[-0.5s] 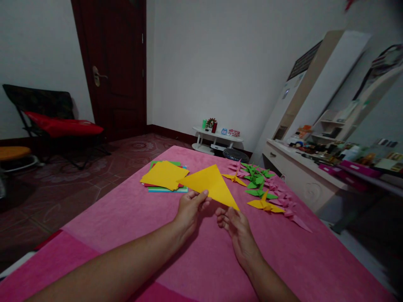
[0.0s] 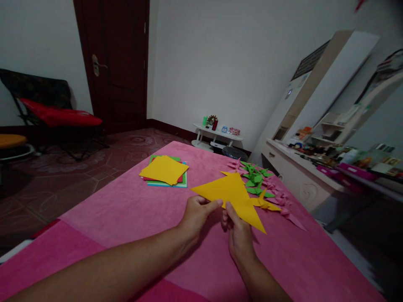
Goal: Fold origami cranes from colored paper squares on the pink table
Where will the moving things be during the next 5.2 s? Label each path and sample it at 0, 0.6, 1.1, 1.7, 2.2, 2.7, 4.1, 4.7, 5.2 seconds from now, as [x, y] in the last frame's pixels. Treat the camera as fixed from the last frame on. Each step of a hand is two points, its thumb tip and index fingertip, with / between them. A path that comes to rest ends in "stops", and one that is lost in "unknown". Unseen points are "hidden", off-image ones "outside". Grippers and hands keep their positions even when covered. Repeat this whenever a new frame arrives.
yellow origami paper sheet: [232, 194] [238, 197] [238, 196] [224, 194] [217, 189] [224, 194] [214, 188] [221, 187] [215, 190]
left hand: [224, 202]/[223, 202] [218, 198]/[213, 207] [207, 190]/[214, 205] [219, 203]/[214, 221] [213, 195]/[208, 213] [221, 203]/[213, 218] [211, 195]/[204, 211] [197, 183]/[204, 198] [198, 182]/[207, 188]
right hand: [229, 205]/[224, 216] [229, 203]/[225, 217] [233, 203]/[229, 212] [226, 203]/[224, 213] [254, 198]/[250, 209] [223, 205]/[219, 215] [257, 198]/[249, 202] [245, 201]/[244, 200] [243, 202]/[243, 199]

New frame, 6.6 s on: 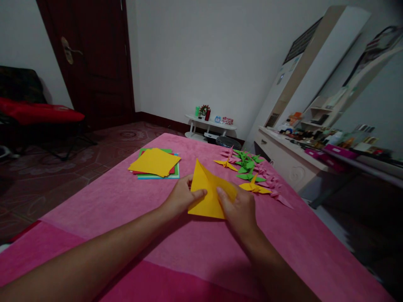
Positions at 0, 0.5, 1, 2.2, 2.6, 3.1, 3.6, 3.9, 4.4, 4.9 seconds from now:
yellow origami paper sheet: [208, 192] [208, 200] [207, 209] [208, 206] [207, 203] [206, 191] [214, 196] [218, 199] [215, 193] [207, 182]
left hand: [208, 192]/[207, 184] [196, 193]/[195, 180] [197, 204]/[204, 207] [190, 221]/[203, 205] [195, 186]/[188, 167] [195, 183]/[193, 179] [190, 182]/[192, 166] [196, 213]/[215, 205] [199, 204]/[209, 198] [196, 196]/[206, 189]
right hand: [219, 191]/[217, 185] [225, 194]/[225, 180] [234, 221]/[217, 202] [220, 214]/[214, 213] [229, 200]/[221, 204] [237, 186]/[229, 180] [228, 193]/[225, 188] [230, 196]/[225, 190] [229, 195]/[225, 188] [215, 206]/[210, 183]

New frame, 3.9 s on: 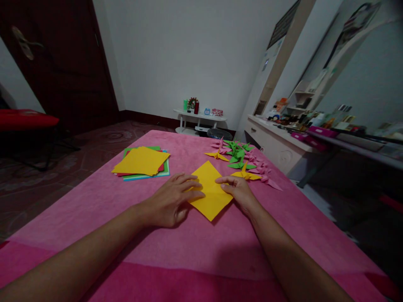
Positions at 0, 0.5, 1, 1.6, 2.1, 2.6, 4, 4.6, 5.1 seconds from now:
yellow origami paper sheet: [209, 190] [206, 185] [197, 175] [198, 190] [197, 179] [196, 183] [198, 183] [198, 175] [197, 184]
left hand: [187, 208]/[206, 197] [190, 199]/[200, 191] [187, 191]/[196, 183] [187, 201]/[196, 200] [187, 179]/[182, 183] [188, 181]/[183, 181] [196, 171]/[194, 177] stops
right hand: [221, 186]/[216, 181] [220, 186]/[216, 178] [205, 198]/[200, 176] [212, 199]/[204, 199] [206, 179]/[213, 186] [205, 182]/[212, 185] [203, 170]/[203, 172] [205, 175]/[201, 175] [201, 176]/[196, 178]

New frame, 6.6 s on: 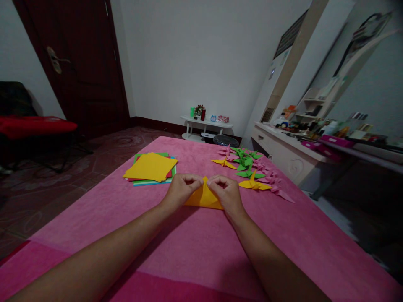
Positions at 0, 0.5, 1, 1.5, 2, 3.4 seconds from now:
yellow origami paper sheet: [205, 196] [205, 197] [205, 197] [206, 198] [207, 199] [205, 216]
left hand: [203, 182]/[205, 186] [204, 182]/[203, 187] [204, 182]/[203, 188] [205, 183]/[203, 184] [208, 181]/[207, 183] [203, 196]/[203, 193]
right hand: [210, 182]/[209, 186] [208, 181]/[210, 187] [207, 182]/[211, 187] [207, 181]/[214, 182] [210, 181]/[216, 180] [207, 201]/[208, 194]

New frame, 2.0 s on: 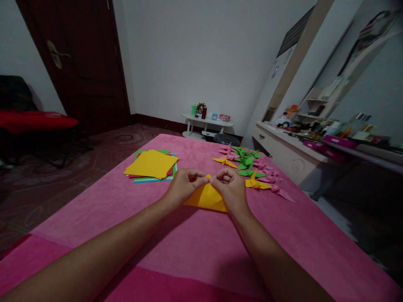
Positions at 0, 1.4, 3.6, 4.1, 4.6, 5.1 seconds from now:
yellow origami paper sheet: [208, 197] [206, 213] [215, 213] [214, 215] [215, 216] [217, 218]
left hand: [209, 179]/[208, 181] [203, 194]/[204, 191] [204, 224]/[202, 217] [220, 213]/[211, 216] [223, 222]/[213, 214] [229, 230]/[213, 215]
right hand: [211, 179]/[218, 178] [208, 199]/[208, 192] [235, 195]/[232, 203] [231, 205]/[225, 207] [237, 221]/[234, 218] [240, 234]/[236, 220]

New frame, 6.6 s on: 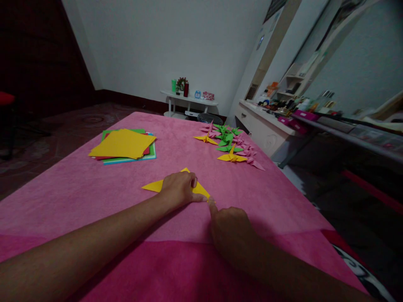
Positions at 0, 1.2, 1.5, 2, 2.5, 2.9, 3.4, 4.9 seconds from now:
yellow origami paper sheet: [195, 186] [181, 186] [182, 185] [178, 185] [182, 143] [174, 139] [180, 144] [187, 146]
left hand: [204, 198]/[192, 188] [144, 190]/[135, 186] [136, 189]/[132, 190] [152, 186]/[146, 186] [185, 150]/[176, 159] [180, 147]/[178, 151] [185, 153]/[186, 163] [185, 155]/[184, 166]
right hand: [219, 221]/[210, 202] [223, 220]/[212, 201] [214, 204]/[213, 206] [189, 190]/[195, 185] [195, 145]/[197, 151] [180, 155]/[183, 164] [186, 155]/[185, 169] [187, 155]/[187, 168]

